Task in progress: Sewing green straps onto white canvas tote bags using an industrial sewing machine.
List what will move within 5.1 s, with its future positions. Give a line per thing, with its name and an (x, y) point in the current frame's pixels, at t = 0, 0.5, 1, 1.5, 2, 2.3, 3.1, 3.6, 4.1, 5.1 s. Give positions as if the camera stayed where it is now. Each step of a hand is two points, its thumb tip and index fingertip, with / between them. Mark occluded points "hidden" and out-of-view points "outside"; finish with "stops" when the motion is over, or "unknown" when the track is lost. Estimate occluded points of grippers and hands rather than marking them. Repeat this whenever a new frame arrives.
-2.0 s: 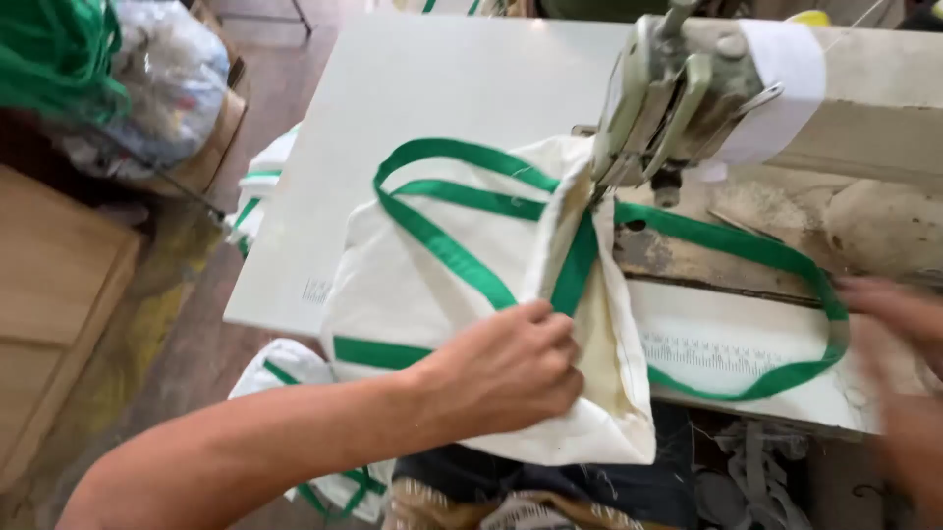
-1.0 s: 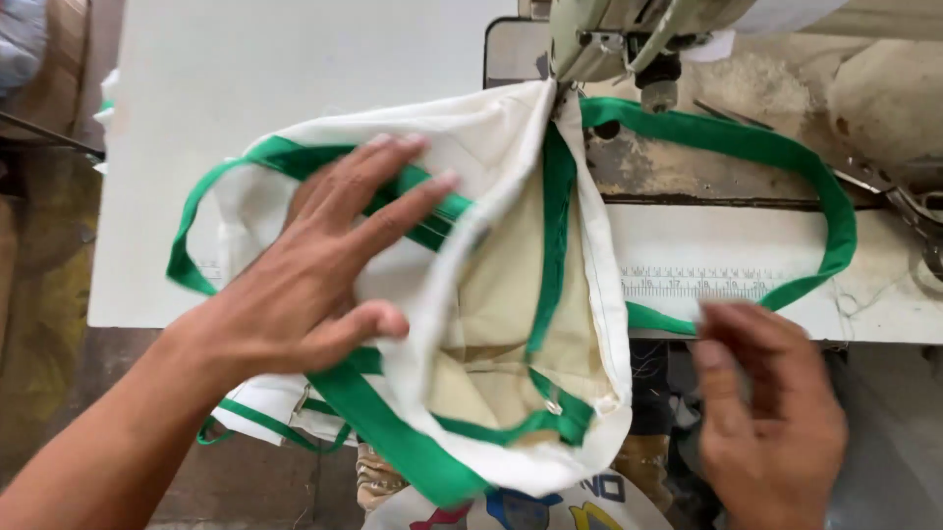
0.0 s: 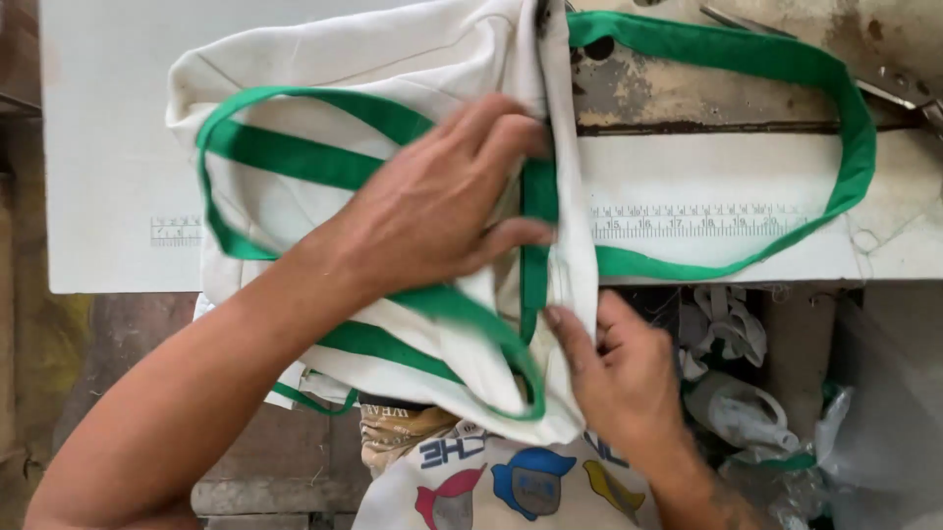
white canvas tote bag with green straps: (390, 221) (378, 219) (377, 209) (381, 198) (379, 191) (381, 182) (368, 162) (360, 161) (360, 146) (391, 192)
left hand: (557, 232)/(544, 167) (508, 229)/(536, 198) (495, 242)/(536, 210) (494, 250)/(538, 214) (480, 191)/(500, 149) (535, 96)/(529, 61) (517, 105)/(517, 62) (504, 142)/(514, 96) (497, 109)/(500, 79) (553, 355)/(559, 290)
right hand: (555, 320)/(580, 350) (557, 348)/(586, 346) (552, 349)/(567, 354) (575, 195)/(577, 102) (533, 228)/(535, 110) (532, 227)/(535, 115) (532, 229)/(533, 113) (523, 227)/(525, 111) (527, 205)/(524, 89) (568, 307)/(601, 299)

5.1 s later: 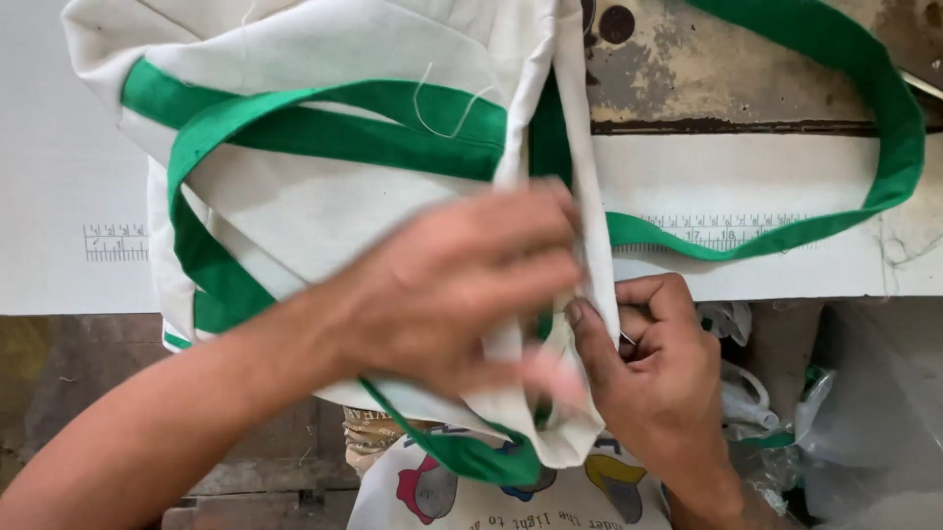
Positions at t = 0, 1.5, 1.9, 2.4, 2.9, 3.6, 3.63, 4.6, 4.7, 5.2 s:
white canvas tote bag with green straps: (376, 199) (335, 174) (339, 150) (341, 146) (335, 141) (335, 123) (336, 120) (359, 168) (361, 156) (341, 139)
left hand: (575, 427)/(574, 328) (503, 237)/(539, 171) (500, 242)/(541, 177) (496, 240)/(535, 177) (500, 236)/(544, 154) (484, 177)/(527, 101) (484, 172)/(529, 94) (594, 452)/(550, 388) (583, 313)/(585, 243) (501, 250)/(531, 188)
right hand: (574, 324)/(609, 314) (564, 340)/(583, 325) (582, 304)/(588, 280) (546, 227)/(547, 105) (545, 231)/(544, 116) (549, 193)/(536, 78) (549, 190)/(536, 75) (558, 253)/(610, 215) (574, 252)/(610, 224) (543, 272)/(579, 269)

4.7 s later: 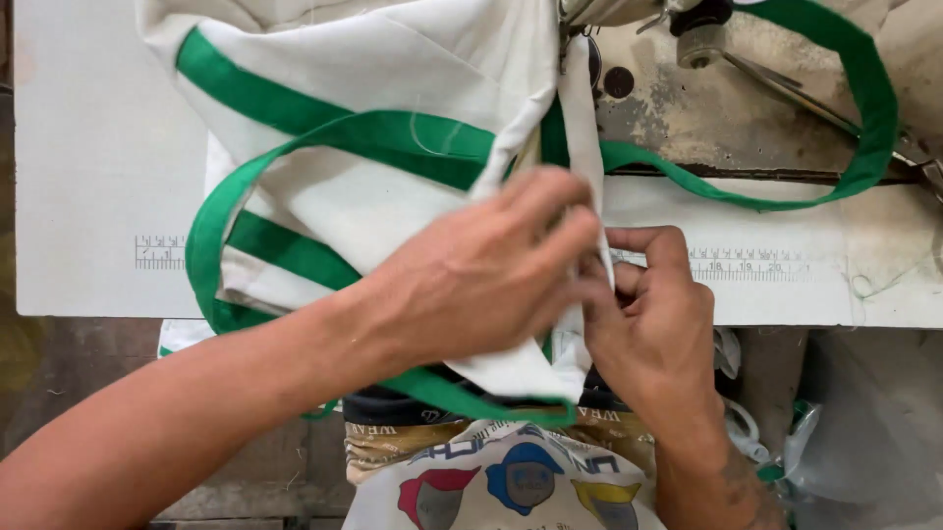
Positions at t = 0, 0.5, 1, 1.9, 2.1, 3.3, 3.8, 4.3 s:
white canvas tote bag with green straps: (398, 184) (379, 168) (376, 150) (361, 143) (365, 134) (372, 115) (365, 108) (364, 87)
left hand: (589, 326)/(591, 265) (516, 269)/(543, 217) (518, 263)/(549, 208) (489, 240)/(547, 192) (498, 228)/(539, 183) (493, 233)/(538, 194) (509, 216)/(543, 156) (503, 194)/(546, 124)
right hand: (581, 272)/(611, 251) (551, 291)/(583, 291) (552, 297)/(586, 246) (561, 263)/(579, 256) (555, 275)/(572, 258) (549, 238)/(553, 149) (547, 234)/(550, 145) (549, 206)/(551, 120)

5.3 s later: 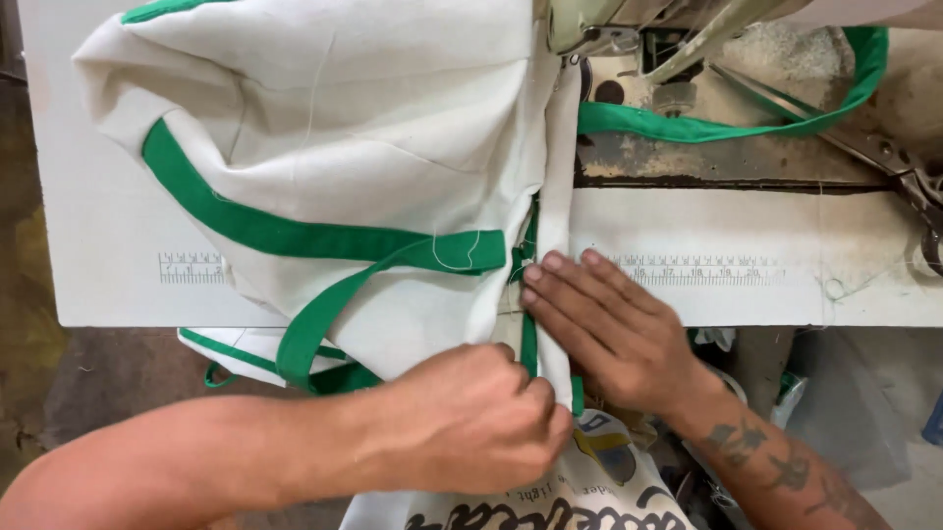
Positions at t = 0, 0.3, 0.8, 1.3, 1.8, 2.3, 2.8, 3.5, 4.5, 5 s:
white canvas tote bag with green straps: (368, 177) (391, 166) (385, 153) (378, 151) (366, 154) (375, 157) (375, 155) (374, 156) (375, 156) (368, 163)
left hand: (558, 443)/(514, 421) (517, 262)/(505, 232) (514, 210)/(532, 172) (529, 222)/(548, 165) (519, 231)/(542, 161) (523, 229)/(520, 217) (531, 233)/(516, 204) (529, 244)/(511, 208) (523, 204)/(538, 160) (511, 223)/(542, 161)
right hand: (560, 338)/(527, 295) (552, 338)/(530, 293) (559, 322)/(529, 288) (572, 372)/(523, 306) (548, 239)/(588, 162) (570, 293)/(540, 268) (584, 297)/(560, 270) (537, 246)/(550, 175) (533, 255)/(552, 187) (532, 261)/(546, 193)

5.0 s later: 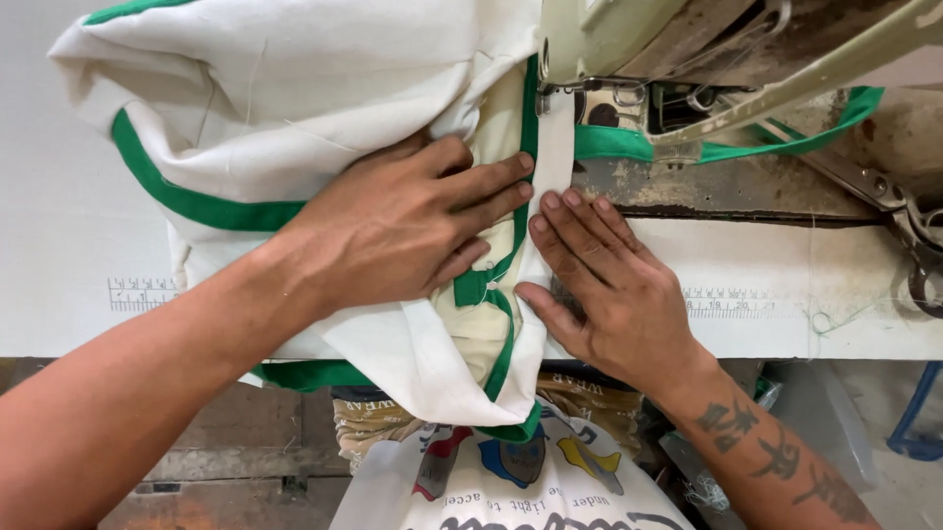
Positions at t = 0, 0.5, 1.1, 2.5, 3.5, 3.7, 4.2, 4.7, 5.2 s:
white canvas tote bag with green straps: (339, 184) (334, 187) (327, 185) (334, 127) (364, 131) (376, 133) (373, 127) (359, 147) (350, 155)
left hand: (493, 251)/(527, 185) (490, 243)/(518, 188) (489, 251)/(520, 190) (479, 185)/(508, 124) (563, 303)/(547, 268) (527, 259)/(522, 202) (514, 252)/(497, 223) (529, 248)/(525, 168) (540, 243)/(532, 164)
right hand: (515, 289)/(531, 221) (516, 287)/(538, 218) (509, 287)/(526, 221) (511, 224)/(526, 149) (544, 301)/(533, 258) (558, 287)/(542, 236) (554, 286)/(529, 258) (545, 282)/(523, 272) (552, 287)/(535, 257)

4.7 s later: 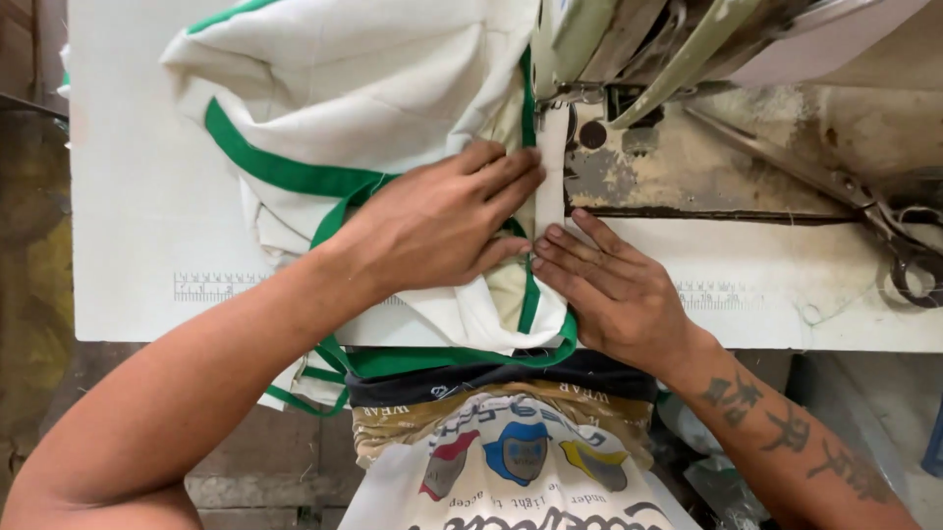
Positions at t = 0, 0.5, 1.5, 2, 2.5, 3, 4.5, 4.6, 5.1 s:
white canvas tote bag with green straps: (390, 162) (383, 170) (375, 163) (377, 145) (411, 119) (397, 136) (382, 125) (385, 107) (385, 107)
left hand: (533, 245)/(528, 178) (543, 242)/(535, 177) (530, 230)/(532, 164) (523, 209)/(526, 149) (543, 307)/(541, 272) (553, 326)/(525, 318) (531, 105)/(526, 102) (519, 116)/(526, 99) (515, 148)/(514, 120)
right hand: (548, 273)/(529, 267) (554, 279)/(539, 252) (537, 233)/(540, 171) (546, 220)/(547, 152) (553, 195)/(551, 115) (551, 194)/(547, 115) (554, 232)/(537, 205) (564, 232)/(538, 205) (562, 265)/(538, 214)

